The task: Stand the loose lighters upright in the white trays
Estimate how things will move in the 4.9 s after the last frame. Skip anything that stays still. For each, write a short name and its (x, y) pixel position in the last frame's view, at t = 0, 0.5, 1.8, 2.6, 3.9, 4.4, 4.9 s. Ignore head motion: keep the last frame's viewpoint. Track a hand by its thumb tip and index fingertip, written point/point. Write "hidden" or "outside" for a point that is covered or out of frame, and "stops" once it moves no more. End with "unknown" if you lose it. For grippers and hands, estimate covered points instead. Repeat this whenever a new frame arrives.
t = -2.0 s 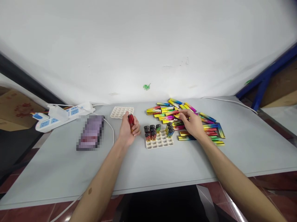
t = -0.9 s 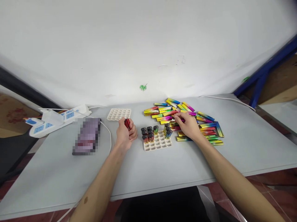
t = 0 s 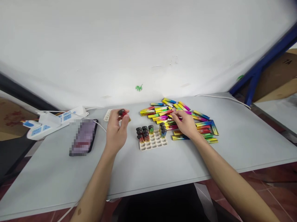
red and gold lighter: (123, 115) (153, 134) (152, 131) stops
red and gold lighter: (178, 133) (178, 133) (178, 133) (181, 132) (179, 118) (179, 118) (184, 120)
left hand: (127, 115)/(129, 113) (157, 134)/(160, 127) (152, 132)/(154, 125) (135, 124)/(134, 120) stops
right hand: (173, 114)/(171, 117) (174, 114)/(171, 116) (174, 119)/(174, 121) (184, 134)/(184, 134) (178, 112)/(177, 113) (180, 110)/(176, 113) (185, 108)/(183, 123)

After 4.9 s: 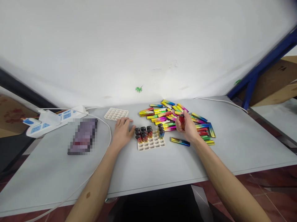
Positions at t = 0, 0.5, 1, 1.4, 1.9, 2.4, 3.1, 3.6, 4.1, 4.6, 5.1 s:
red and gold lighter: (182, 121) (183, 121) (182, 122) (177, 121) (165, 132) (152, 136) stops
blue and gold lighter: (180, 142) (180, 142) (180, 142) (180, 142) (180, 142) hidden hidden hidden (180, 142) (193, 133) (186, 136)
right hand: (183, 110)/(181, 125) (182, 111)/(182, 126) (180, 112)/(181, 126) (179, 113)/(174, 122) (167, 127)/(167, 123) (152, 138)/(151, 134) (152, 137)/(153, 134) (155, 137)/(155, 137) (187, 146)/(187, 140) (194, 124)/(189, 124) (188, 126)/(180, 135)

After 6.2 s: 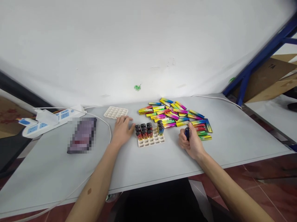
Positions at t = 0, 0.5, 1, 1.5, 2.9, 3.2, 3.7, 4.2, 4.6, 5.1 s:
blue and gold lighter: (187, 133) (185, 135) (166, 128) (155, 122) (157, 127) (156, 127) stops
blue and gold lighter: (198, 121) (198, 121) (198, 121) (198, 121) (198, 121) (198, 121) (198, 121) (198, 122) (197, 122) (191, 123)
right hand: (186, 123)/(186, 139) (184, 125)/(182, 140) (166, 125)/(167, 123) (156, 118)/(156, 115) (155, 121)/(153, 120) (154, 121)/(152, 121) (156, 123)/(153, 123) (183, 114)/(181, 113) (191, 123)/(205, 118) (186, 126)/(187, 117)

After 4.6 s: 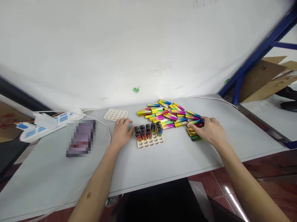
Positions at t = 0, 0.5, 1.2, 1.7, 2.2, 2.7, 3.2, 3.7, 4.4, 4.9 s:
blue and gold lighter: (195, 123) (190, 124) (179, 126) (184, 128) (183, 129) (179, 130) (159, 130) (156, 131) stops
right hand: (190, 124)/(202, 119) (185, 127)/(185, 118) (179, 120)/(175, 122) (183, 119)/(183, 132) (183, 119)/(183, 134) (180, 120)/(174, 130) (159, 126)/(160, 122) (154, 130)/(153, 127) (195, 115)/(196, 116) (203, 120)/(205, 120)

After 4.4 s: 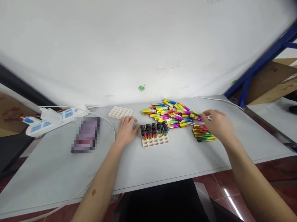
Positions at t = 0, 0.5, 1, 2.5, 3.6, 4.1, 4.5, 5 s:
blue and gold lighter: (212, 123) (212, 122) (192, 118) (177, 128) (162, 131) stops
right hand: (201, 115)/(202, 116) (209, 121)/(210, 121) (194, 111)/(188, 116) (177, 120)/(173, 132) (160, 132)/(159, 128) (161, 134)/(161, 130) (183, 127)/(182, 125) (193, 134)/(194, 124)

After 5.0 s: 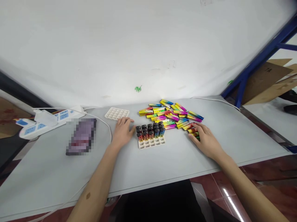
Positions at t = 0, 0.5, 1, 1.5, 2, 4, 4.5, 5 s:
green and gold lighter: (200, 137) (200, 135) (196, 129) (188, 130) (184, 133) hidden (168, 133) (161, 134)
right hand: (189, 135)/(191, 124) (197, 138)/(207, 131) (194, 131)/(189, 128) (191, 122)/(185, 123) (186, 123)/(185, 139) unknown

